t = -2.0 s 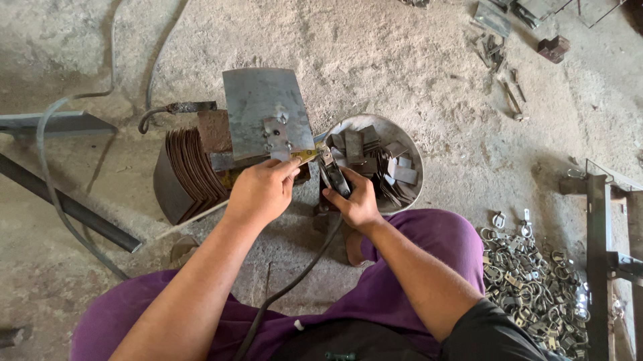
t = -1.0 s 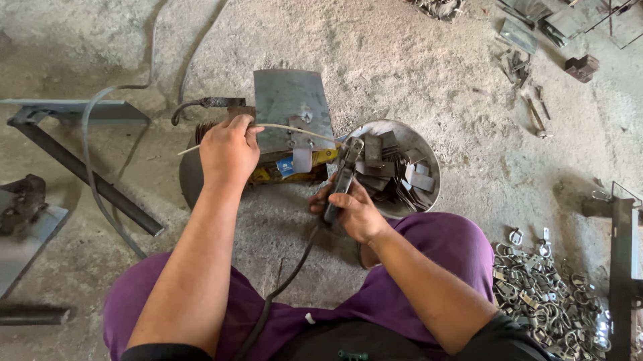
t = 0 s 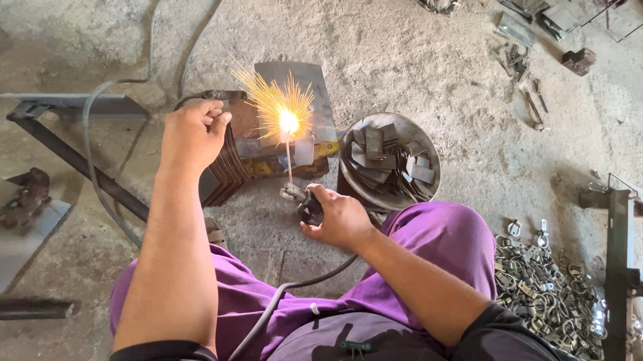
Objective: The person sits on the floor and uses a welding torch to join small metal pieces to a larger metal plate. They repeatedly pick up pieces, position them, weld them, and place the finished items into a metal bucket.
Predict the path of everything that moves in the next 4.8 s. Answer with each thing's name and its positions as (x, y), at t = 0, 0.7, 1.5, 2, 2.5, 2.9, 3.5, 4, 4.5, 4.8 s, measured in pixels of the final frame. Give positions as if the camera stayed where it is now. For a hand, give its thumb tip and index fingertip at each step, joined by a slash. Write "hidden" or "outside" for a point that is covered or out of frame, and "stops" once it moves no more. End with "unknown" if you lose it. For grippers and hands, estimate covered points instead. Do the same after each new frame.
black electrode holder with cable: (305, 204) (330, 187) (297, 210) (296, 208) (296, 210) (296, 210) (295, 209) (295, 211) (374, 174) (385, 176)
thin welding rod: (288, 155) (284, 160) (279, 165) (278, 164) (276, 157) (276, 158) (276, 161) (276, 163) (351, 129) (343, 131)
left hand: (227, 116)/(221, 106) (216, 119)/(210, 110) (217, 116)/(211, 107) (213, 119)/(214, 113) (216, 118)/(209, 108) (214, 118)/(208, 110) (216, 120)/(208, 112) (214, 120)/(206, 113) (219, 122)/(213, 111) (231, 127)/(225, 114)
right hand: (304, 226)/(310, 188) (310, 202)/(329, 176) (297, 229)/(302, 197) (296, 229)/(302, 195) (292, 229)/(300, 192) (293, 230)/(299, 194) (292, 230)/(299, 198) (293, 230)/(300, 194) (353, 181)/(372, 153) (365, 185)/(383, 161)

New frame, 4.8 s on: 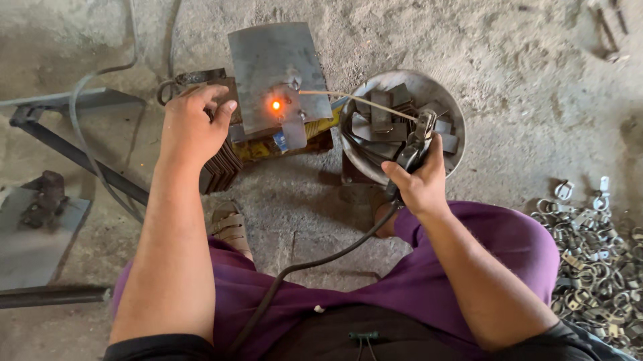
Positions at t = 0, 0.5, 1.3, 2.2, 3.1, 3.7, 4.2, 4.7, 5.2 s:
black electrode holder with cable: (412, 152) (398, 158) (400, 154) (395, 153) (393, 156) (344, 162) (282, 187) (281, 181) (282, 173)
thin welding rod: (360, 99) (350, 111) (356, 111) (352, 111) (350, 111) (303, 121) (265, 129) (267, 136) (269, 141)
left hand: (231, 105)/(224, 91) (230, 88)/(215, 60) (224, 80)/(207, 53) (218, 83)/(202, 58) (195, 69)/(177, 52) (177, 72)/(158, 56) (172, 83)/(157, 66) (171, 84)/(150, 70) (169, 85)/(148, 69)
right hand: (388, 163)/(410, 133) (375, 171)/(395, 141) (377, 167)/(396, 140) (374, 167)/(392, 147) (374, 166)/(392, 141) (321, 176)/(343, 141) (281, 207)/(282, 165) (278, 203)/(283, 164) (280, 195)/(283, 158)

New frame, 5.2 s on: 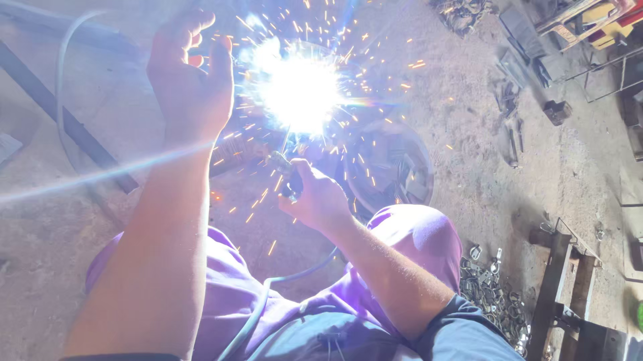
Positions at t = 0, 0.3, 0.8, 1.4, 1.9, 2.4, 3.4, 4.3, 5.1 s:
black electrode holder with cable: (289, 178) (292, 178) (293, 179) (294, 179) (295, 178) (321, 161) (455, 154) (434, 147) (437, 153)
thin welding rod: (286, 140) (292, 132) (293, 131) (292, 130) (293, 130) (357, 123) (475, 111) (422, 90) (402, 99)
curved steel plate with welded tab: (307, 86) (307, 86) (307, 86) (307, 86) (307, 86) (307, 86) (281, 82) (281, 103) (303, 110)
left hand: (223, 45)/(210, 19) (224, 48)/(213, 22) (224, 49)/(211, 23) (221, 51)/(210, 24) (222, 50)/(210, 26) (218, 52)/(210, 28) (254, 147)/(272, 155) (229, 150)/(242, 161) (228, 118)/(231, 137)
right hand: (280, 200)/(295, 162) (283, 198)/(298, 162) (284, 201)/(300, 162) (283, 199)/(299, 162) (285, 199)/(299, 163) (303, 178)/(320, 142) (480, 147)/(457, 145) (438, 140)/(435, 139) (429, 153)/(434, 140)

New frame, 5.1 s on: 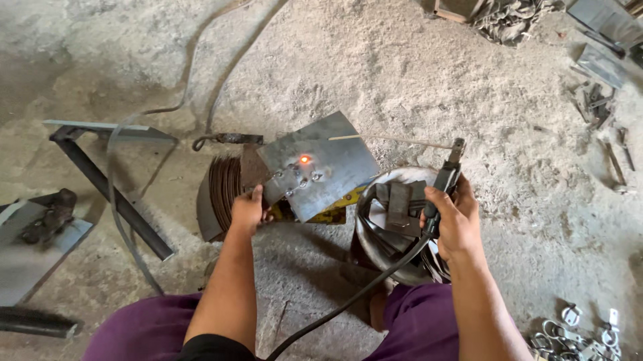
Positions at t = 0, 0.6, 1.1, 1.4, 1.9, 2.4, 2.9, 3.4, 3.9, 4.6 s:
black electrode holder with cable: (443, 187) (423, 198) (415, 206) (410, 206) (404, 202) (402, 201) (403, 202) (402, 200) (402, 198) (425, 196)
thin welding rod: (390, 139) (372, 156) (372, 161) (370, 161) (369, 158) (367, 162) (371, 162) (369, 161) (366, 159) (385, 140)
left hand: (260, 184)/(266, 199) (249, 172)/(245, 181) (258, 173)/(248, 172) (259, 171)/(250, 166) (234, 163)/(221, 158) (232, 160)/(220, 156) (231, 160)/(218, 156) (232, 159)/(220, 157) (231, 160)/(220, 156) (256, 170)/(251, 171)
right hand: (430, 189)/(442, 173) (398, 213)/(418, 188) (385, 220)/(410, 200) (383, 217)/(403, 200) (381, 212)/(400, 196) (380, 213)/(397, 200) (383, 214)/(399, 196) (380, 213)/(398, 193) (381, 215)/(399, 195) (396, 204)/(416, 187)

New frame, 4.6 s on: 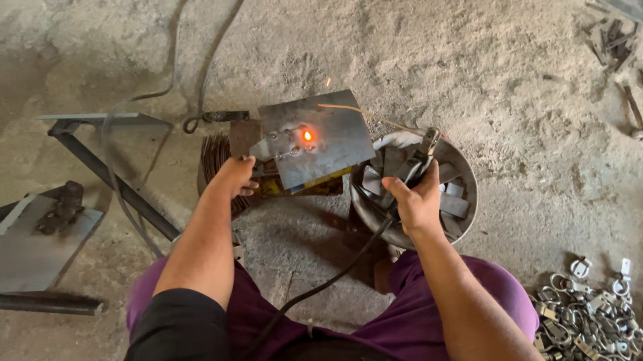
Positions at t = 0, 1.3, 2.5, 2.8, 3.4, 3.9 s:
black electrode holder with cable: (416, 168) (456, 161) (410, 142) (419, 149) (413, 168) (423, 166)
thin welding rod: (372, 115) (407, 54) (344, 74) (359, 75) (366, 99) (378, 110)
curved steel plate with welded tab: (316, 138) (273, 132) outside outside stops
left hand: (253, 158)/(249, 160) (228, 111)/(236, 105) outside outside (147, 183)/(142, 175) (225, 192)/(209, 199)
right hand: (388, 179)/(407, 160) (460, 137)/(461, 141) (411, 110)/(409, 118) (420, 119)/(423, 119) (401, 162)/(414, 150) (408, 175)/(418, 153)

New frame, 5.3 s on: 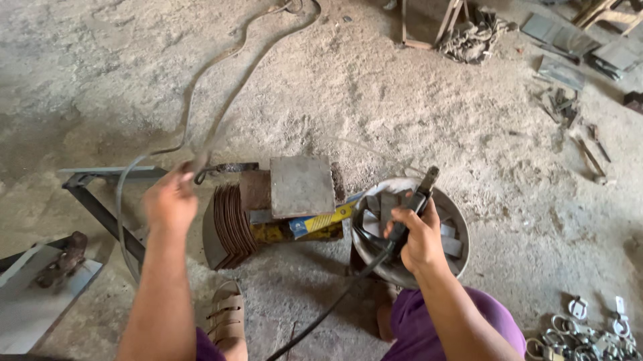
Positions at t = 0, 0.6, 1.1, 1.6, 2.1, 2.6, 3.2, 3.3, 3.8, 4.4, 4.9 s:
black electrode holder with cable: (414, 207) (445, 214) (447, 214) (456, 218) (468, 220) (483, 217) (434, 206) (428, 206) stops
thin welding rod: (377, 152) (413, 156) (417, 151) (426, 153) (439, 145) (449, 142) (399, 145) (391, 148) (388, 152) stops
plain curved steel plate: (199, 145) (294, 182) (298, 178) (299, 177) (294, 175) stops
small rusty metal strip: hidden hidden hidden hidden hidden (372, 200) (304, 206) (299, 211) stops
left hand: (185, 178)/(189, 168) (286, 219)/(301, 203) (291, 218)/(307, 203) (299, 220)/(306, 202) (384, 227)/(363, 220) (363, 199)/(362, 203) (300, 229)/(300, 224) (294, 234)/(294, 227) (294, 224)/(292, 220) stops
right hand: (397, 212)/(409, 198) (430, 213)/(441, 206) (433, 213)/(446, 201) (441, 215)/(454, 205) (458, 216)/(467, 204) (473, 217)/(480, 205) (420, 203)/(431, 195) (413, 205)/(424, 195) (408, 207)/(421, 197) stops

